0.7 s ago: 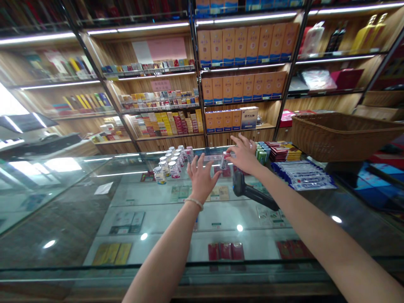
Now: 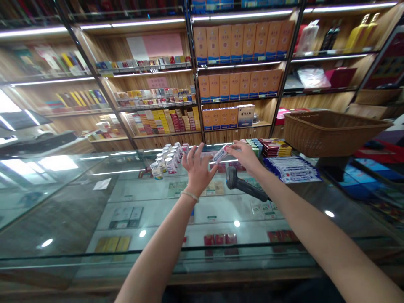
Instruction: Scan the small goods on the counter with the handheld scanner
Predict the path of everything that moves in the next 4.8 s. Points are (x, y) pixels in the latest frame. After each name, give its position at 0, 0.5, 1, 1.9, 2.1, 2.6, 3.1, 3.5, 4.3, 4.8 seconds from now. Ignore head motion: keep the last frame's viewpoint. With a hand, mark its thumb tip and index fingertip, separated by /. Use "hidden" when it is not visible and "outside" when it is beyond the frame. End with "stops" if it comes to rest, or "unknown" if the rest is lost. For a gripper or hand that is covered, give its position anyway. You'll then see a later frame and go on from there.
black handheld barcode scanner: (243, 184) (243, 184) (243, 184) (243, 184) (243, 184) (243, 184) (237, 179) (231, 171) (229, 186) (229, 185)
small pink and white candy pack: (220, 155) (217, 157) (218, 168) (217, 169) (217, 168) (215, 167) (211, 164) stops
left hand: (217, 163)/(212, 158) (209, 165)/(206, 159) (210, 172)/(207, 169) (212, 174)/(209, 171) (210, 173)/(208, 170) (207, 171)/(205, 168) (204, 170)/(202, 167) stops
right hand: (224, 147)/(227, 150) (227, 161)/(228, 148) (227, 169)/(226, 162) (227, 169)/(225, 167) (226, 170)/(226, 160) (229, 193)/(239, 169) (240, 187)/(239, 179) (232, 180)/(230, 171) (229, 200)/(224, 183) (230, 197)/(226, 180)

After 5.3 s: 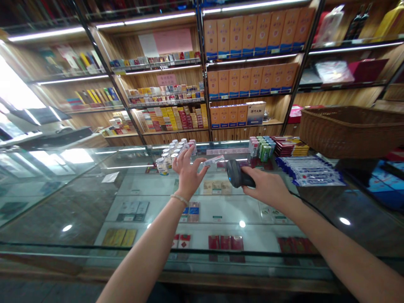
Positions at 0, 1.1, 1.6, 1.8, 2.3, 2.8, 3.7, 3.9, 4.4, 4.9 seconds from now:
black handheld barcode scanner: (242, 178) (243, 183) stops
small pink and white candy pack: (215, 160) (216, 161) (216, 159) (213, 159) (210, 156) (209, 163) (205, 161) (204, 159) (190, 155) (188, 151)
left hand: (207, 165)/(205, 162) (208, 165)/(206, 162) (209, 164)/(206, 161) (208, 164)/(205, 160) (210, 166)/(203, 155) (212, 170)/(209, 165) (209, 166)/(203, 165) (206, 167)/(198, 157) (187, 167)/(179, 150) (190, 173)/(185, 158)
right hand: (245, 185)/(242, 173) (243, 192)/(242, 178) (231, 161)/(233, 155) (220, 154)/(222, 157) (215, 154)/(217, 150) (211, 165)/(210, 157) (207, 160)/(209, 157) (205, 158)/(207, 156) (191, 153)/(193, 152) (191, 153)/(192, 151)

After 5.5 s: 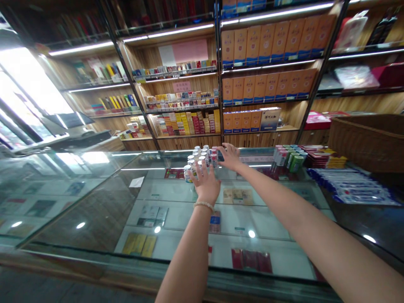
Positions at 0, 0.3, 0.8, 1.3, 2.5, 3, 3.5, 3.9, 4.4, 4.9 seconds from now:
left hand: (218, 181)/(211, 165) (218, 181)/(210, 166) (218, 180)/(210, 166) (219, 179)/(210, 165) (226, 173)/(218, 159) (237, 174)/(231, 160) (243, 175)/(238, 161) (252, 171)/(249, 160) (261, 158)/(258, 148) (278, 149)/(275, 138)
right hand: (218, 162)/(216, 149) (218, 165)/(215, 152) (217, 163)/(215, 152) (219, 162)/(215, 150) (237, 158)/(236, 143) (268, 173)/(267, 157) (279, 173)/(278, 158) (288, 165)/(288, 152) (297, 161)/(299, 149) (291, 154)/(292, 140)

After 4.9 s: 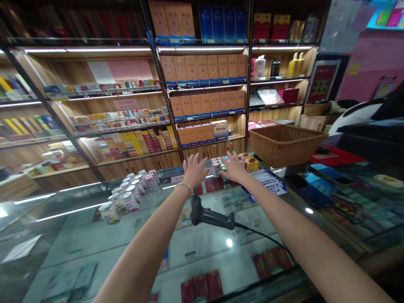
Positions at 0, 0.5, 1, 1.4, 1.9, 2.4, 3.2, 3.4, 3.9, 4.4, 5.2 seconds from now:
small pink and white candy pack: (215, 167) (215, 167) (215, 167) (215, 167) (208, 172) (195, 190) (198, 187) (196, 186) (196, 187) (197, 190) (189, 189)
left hand: (208, 169)/(206, 159) (213, 169)/(212, 160) (212, 170)/(214, 165) (212, 169)/(214, 166) (204, 166)/(204, 164) (191, 185)/(192, 182) (197, 200)/(188, 193) (193, 197)/(187, 192) (189, 197)/(187, 193) (191, 201)/(187, 190) (180, 196)/(178, 192)
right hand: (219, 171)/(220, 158) (216, 172)/(217, 161) (217, 169)/(216, 165) (218, 167)/(217, 166) (209, 166)/(209, 165) (197, 184)/(197, 182) (203, 180)/(203, 178) (203, 180)/(204, 179) (206, 190)/(202, 180) (205, 189)/(204, 185) (193, 215)/(201, 179)

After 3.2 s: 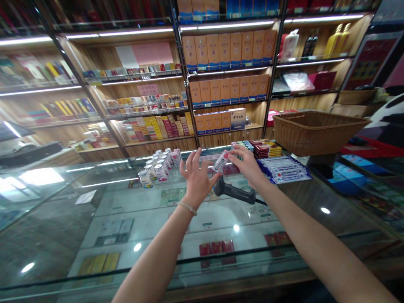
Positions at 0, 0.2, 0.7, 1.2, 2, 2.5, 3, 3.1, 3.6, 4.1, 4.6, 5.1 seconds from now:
black handheld barcode scanner: (231, 191) (231, 191) (231, 191) (231, 191) (231, 191) (231, 191) (225, 175) (224, 173) (212, 179) (213, 179) (214, 178) (223, 178)
small pink and white candy pack: (220, 162) (219, 161) (218, 162) (219, 164) (212, 163) (208, 164) (203, 164) stops
left hand: (219, 173)/(211, 166) (216, 170)/(211, 165) (212, 170)/(210, 166) (215, 172)/(210, 163) (204, 168)/(202, 165) (201, 169)/(200, 166) (198, 168)/(196, 166) stops
right hand: (227, 154)/(226, 155) (227, 155)/(226, 156) (228, 165)/(225, 155) (227, 164)/(226, 160) (215, 185)/(223, 156) (217, 204)/(223, 179) (222, 185)/(224, 177) (222, 184)/(221, 176) (210, 195)/(209, 184) (211, 195)/(211, 186) (212, 192)/(213, 177) (226, 187)/(223, 176)

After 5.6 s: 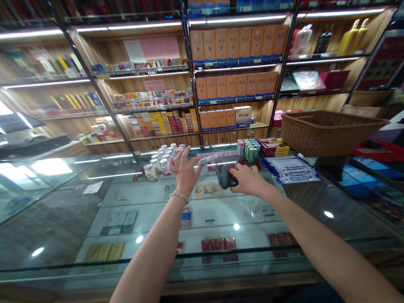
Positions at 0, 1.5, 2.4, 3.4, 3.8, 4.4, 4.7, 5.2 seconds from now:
black handheld barcode scanner: (229, 179) (233, 187) stops
small pink and white candy pack: (208, 159) (223, 162) (227, 165) (204, 159) (183, 168) (180, 173) stops
left hand: (202, 163)/(200, 161) (218, 166)/(217, 163) (223, 173)/(221, 169) (202, 167)/(200, 165) (182, 175)/(181, 173) (178, 180)/(179, 180) (179, 180)/(179, 179) (172, 179)/(173, 169)
right hand: (232, 188)/(230, 176) (230, 156)/(229, 158) (230, 163)/(226, 154) (207, 155)/(208, 153) (183, 164)/(184, 162) (182, 170)/(181, 169) (182, 171)/(181, 170) (184, 179)/(180, 168)

